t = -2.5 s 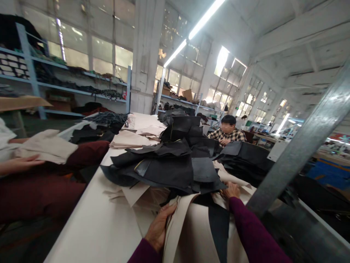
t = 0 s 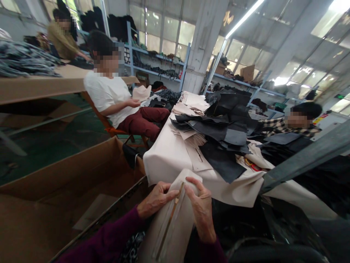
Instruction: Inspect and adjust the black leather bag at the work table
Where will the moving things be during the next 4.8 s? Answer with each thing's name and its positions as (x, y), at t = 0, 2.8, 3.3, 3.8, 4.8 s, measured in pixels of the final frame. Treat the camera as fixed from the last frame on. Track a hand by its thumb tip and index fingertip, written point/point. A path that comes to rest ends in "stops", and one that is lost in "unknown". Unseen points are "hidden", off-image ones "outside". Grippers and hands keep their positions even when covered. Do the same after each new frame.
black leather bag with gold zipper: (213, 131) (209, 138) (206, 138) (212, 144) (209, 148)
curved black handheld tool with hose: hidden hidden hidden (224, 174) (221, 158)
left hand: (180, 193)/(180, 200) (202, 139)/(201, 138) (189, 134)/(189, 136) (196, 157)/(197, 157) (190, 148)/(189, 151)

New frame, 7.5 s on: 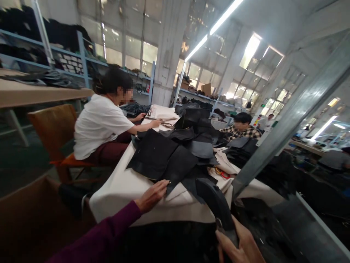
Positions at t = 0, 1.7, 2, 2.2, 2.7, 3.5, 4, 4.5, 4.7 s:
black leather bag with gold zipper: (161, 159) (163, 158) (157, 162) (154, 160) (153, 163) (157, 181) (170, 190) (173, 198) (169, 200)
curved black handheld tool with hose: (216, 203) (188, 190) (178, 165) (172, 142) (169, 130) (164, 156) (188, 166) (185, 182) (183, 191)
left hand: (164, 193)/(170, 191) (139, 164)/(138, 168) (138, 160)/(139, 158) (139, 163)/(137, 161) (132, 160)/(132, 152) (148, 167)/(147, 153) (153, 175)/(163, 167) (156, 182)/(170, 175) (155, 185)/(164, 185)
right hand: (218, 229)/(219, 235) (189, 214)/(191, 212) (175, 177)/(177, 174) (167, 147)/(170, 147) (164, 135)/(169, 135) (159, 168)/(163, 166) (187, 181)/(189, 183) unknown

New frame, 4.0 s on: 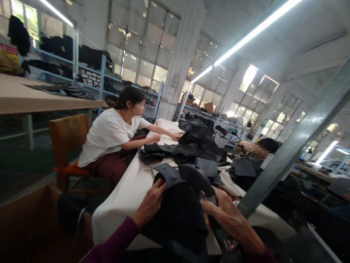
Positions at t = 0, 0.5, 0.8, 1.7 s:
black leather bag with gold zipper: (178, 208) (181, 218) (177, 220) (163, 167)
curved black handheld tool with hose: (201, 185) (198, 200) (196, 209) (240, 231)
left hand: (163, 191)/(173, 183) (166, 198)/(179, 192) (165, 202)/(173, 202) (157, 194)/(167, 195)

